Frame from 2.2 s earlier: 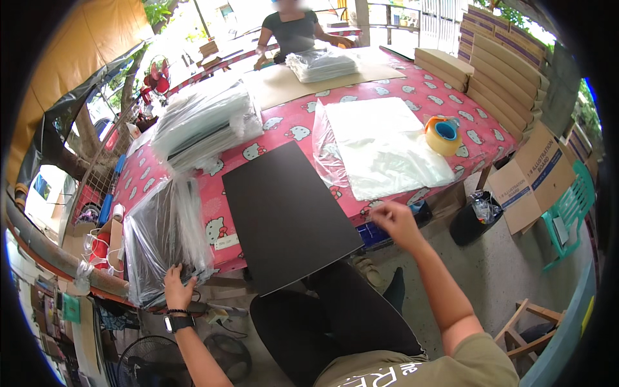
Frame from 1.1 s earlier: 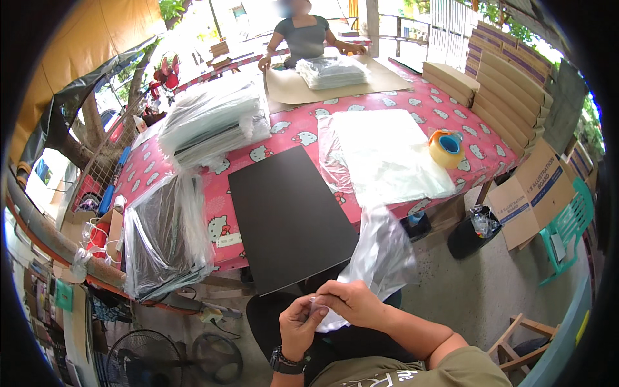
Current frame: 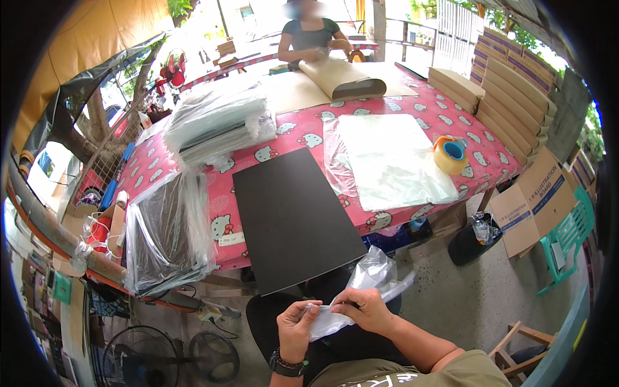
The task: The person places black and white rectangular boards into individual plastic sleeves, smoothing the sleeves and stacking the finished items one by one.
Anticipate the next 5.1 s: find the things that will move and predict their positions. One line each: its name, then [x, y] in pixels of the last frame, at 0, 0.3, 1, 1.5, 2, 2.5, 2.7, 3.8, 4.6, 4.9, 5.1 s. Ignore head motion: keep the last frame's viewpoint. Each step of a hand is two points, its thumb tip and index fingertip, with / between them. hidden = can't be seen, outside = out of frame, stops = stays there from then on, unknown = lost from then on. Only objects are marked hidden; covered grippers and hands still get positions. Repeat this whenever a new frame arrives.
black and white board: [295, 220] [295, 220] [295, 220] [295, 220] [295, 220] [295, 220] [295, 220] [295, 220] [300, 226] [304, 243] [309, 260]
clear plastic sleeve: [363, 288] [383, 288] [362, 295] [387, 306] [327, 333] [310, 332] [359, 295] [323, 326] [315, 285] [323, 301] [332, 328]
left hand: [316, 308]/[318, 302] [323, 310]/[324, 308] [301, 330]/[301, 329] [342, 340]/[306, 293] [225, 314]/[245, 302] [204, 319]/[213, 300] [239, 329]/[267, 307] [225, 332]/[245, 313] [259, 299]/[254, 287] [265, 316]/[262, 312] [275, 339]/[271, 337]
right hand: [333, 310]/[336, 305] [332, 313]/[335, 308] [333, 305]/[329, 306] [318, 326]/[316, 320] [393, 343]/[376, 342] [402, 345]/[365, 337] [425, 274]/[406, 259] [402, 314]/[389, 311] [367, 263]/[368, 244] [380, 271]/[383, 263] [385, 301]/[388, 302]

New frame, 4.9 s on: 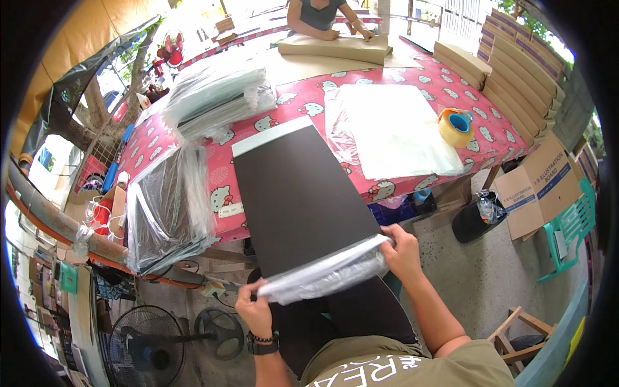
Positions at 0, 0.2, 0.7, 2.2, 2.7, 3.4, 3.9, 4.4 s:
black and white board: [304, 211] [309, 229] [311, 224] [318, 266] [304, 266] [313, 251] [250, 237] [147, 215]
clear plastic sleeve: [324, 273] [333, 301] [324, 260] [318, 263] [304, 263] [313, 248] [251, 236] [148, 215]
left hand: [265, 289]/[262, 285] [276, 312]/[271, 311] [235, 278]/[214, 251] [280, 337]/[283, 331] [294, 354]/[296, 356] [297, 348]/[292, 328] [264, 302]/[255, 292] [161, 245]/[160, 252]
right hand: [383, 242]/[386, 234] [388, 275]/[390, 275] [406, 202]/[400, 192] [396, 302]/[393, 297] [410, 298]/[407, 294] [374, 310]/[370, 291] [313, 331]/[306, 308] [331, 306]/[326, 300]

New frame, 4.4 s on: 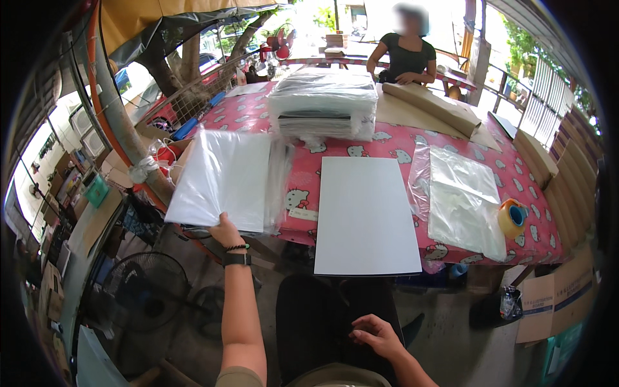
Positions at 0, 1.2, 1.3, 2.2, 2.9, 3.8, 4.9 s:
clear plastic sleeve: hidden [465, 204] [465, 209] [440, 305] [432, 291] [425, 324] [337, 321]
left hand: [222, 212]/[216, 217] [286, 296]/[275, 285] [296, 293]/[287, 281] [388, 302]/[384, 305] [381, 297]/[383, 297] [363, 310]/[360, 289] [248, 275]/[270, 268]
right hand: [356, 332]/[354, 325] [456, 215]/[456, 216] [454, 234]/[453, 233] [401, 300]/[400, 292] [383, 307]/[387, 305] [373, 313]/[370, 316] [393, 375]/[377, 365]

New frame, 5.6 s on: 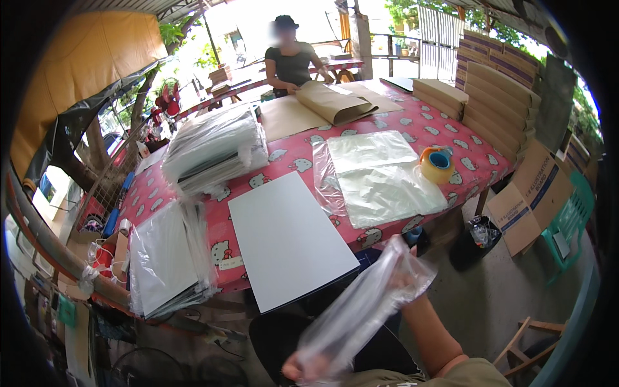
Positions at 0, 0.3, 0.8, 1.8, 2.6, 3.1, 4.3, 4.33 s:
black and white board: [290, 240] [290, 240] [291, 245] [295, 267] [267, 173] [312, 291] [281, 283] [279, 279]
clear plastic sleeve: [360, 312] [314, 328] [311, 299] [310, 315] [271, 187] [311, 291] [277, 283] [275, 279]
left hand: [297, 368]/[322, 367] [218, 352]/[230, 331] [259, 317]/[254, 303] [261, 327]/[255, 318] [223, 235]/[219, 246] [281, 352]/[285, 356] [275, 371]/[268, 347] [279, 366]/[272, 342]
right hand: [411, 248]/[388, 256] [403, 315]/[386, 311] [360, 268]/[355, 254] [361, 281]/[359, 273] [337, 192]/[337, 193] [388, 306]/[385, 306] [352, 335]/[345, 314] [345, 334]/[338, 314]

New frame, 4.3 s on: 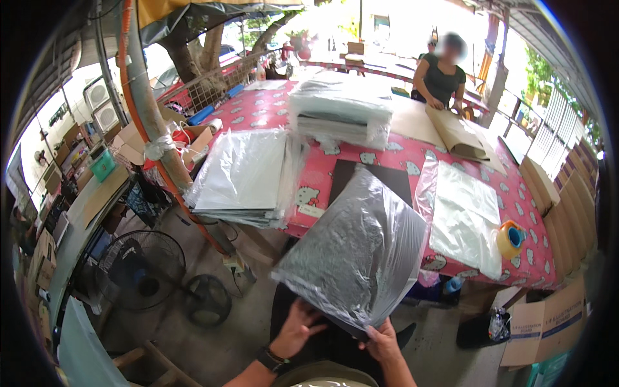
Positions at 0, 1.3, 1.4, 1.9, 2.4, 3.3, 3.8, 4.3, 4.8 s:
black and white board: [356, 250] [290, 159] [292, 152] [241, 169] [246, 167] [252, 172] stops
clear plastic sleeve: [356, 248] [291, 159] [294, 152] [243, 170] [249, 168] [256, 173] stops
clear plastic sleeve: hidden hidden hidden hidden hidden [465, 220] [457, 236] [424, 323] [405, 302]
left hand: [306, 324]/[307, 300] [252, 272]/[256, 263] [238, 265]/[243, 257] [231, 205]/[236, 210] [235, 207]/[236, 217] [312, 289]/[310, 282] [317, 290]/[315, 285] [383, 323]/[384, 318] [363, 298]/[367, 300]
right hand: [370, 330]/[374, 309] [338, 342]/[338, 337] [338, 342]/[337, 335] [341, 335]/[339, 329] [343, 334]/[340, 329] [448, 239]/[447, 241] [434, 267]/[433, 260] [384, 305]/[387, 300] [380, 313]/[380, 311]

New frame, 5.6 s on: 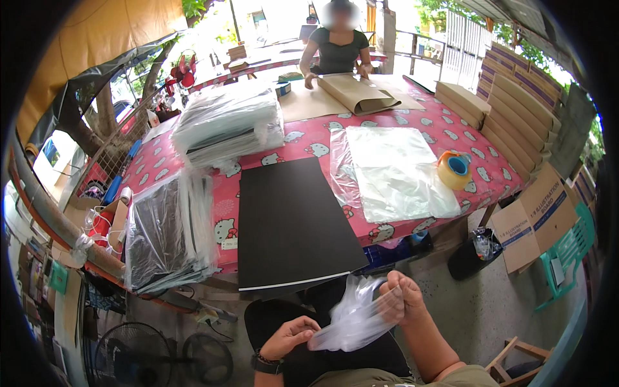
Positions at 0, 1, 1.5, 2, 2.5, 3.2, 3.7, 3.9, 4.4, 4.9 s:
black and white board: [296, 224] [296, 224] [296, 224] [296, 224] [294, 228] [307, 262] [305, 272] [305, 274] [302, 268] [279, 193]
clear plastic sleeve: [356, 314] [383, 304] [367, 312] [323, 318] [304, 294] [322, 330] [322, 334] [326, 341] [318, 318] [274, 211]
left hand: [304, 331]/[313, 324] [290, 366]/[309, 356] [269, 348]/[298, 351] [233, 320]/[219, 307] [247, 305]/[245, 285] [257, 338]/[255, 331] [260, 352]/[256, 344] [260, 356]/[256, 348] [251, 321]/[240, 309] [171, 233]/[179, 229]
right hand: [398, 280]/[390, 289] [435, 249]/[405, 242] [417, 259]/[400, 252] [389, 308]/[377, 300] [362, 280]/[361, 258] [390, 296]/[391, 296] [383, 309]/[382, 301] [380, 313]/[379, 307] [372, 280]/[374, 272] [375, 178]/[367, 175]

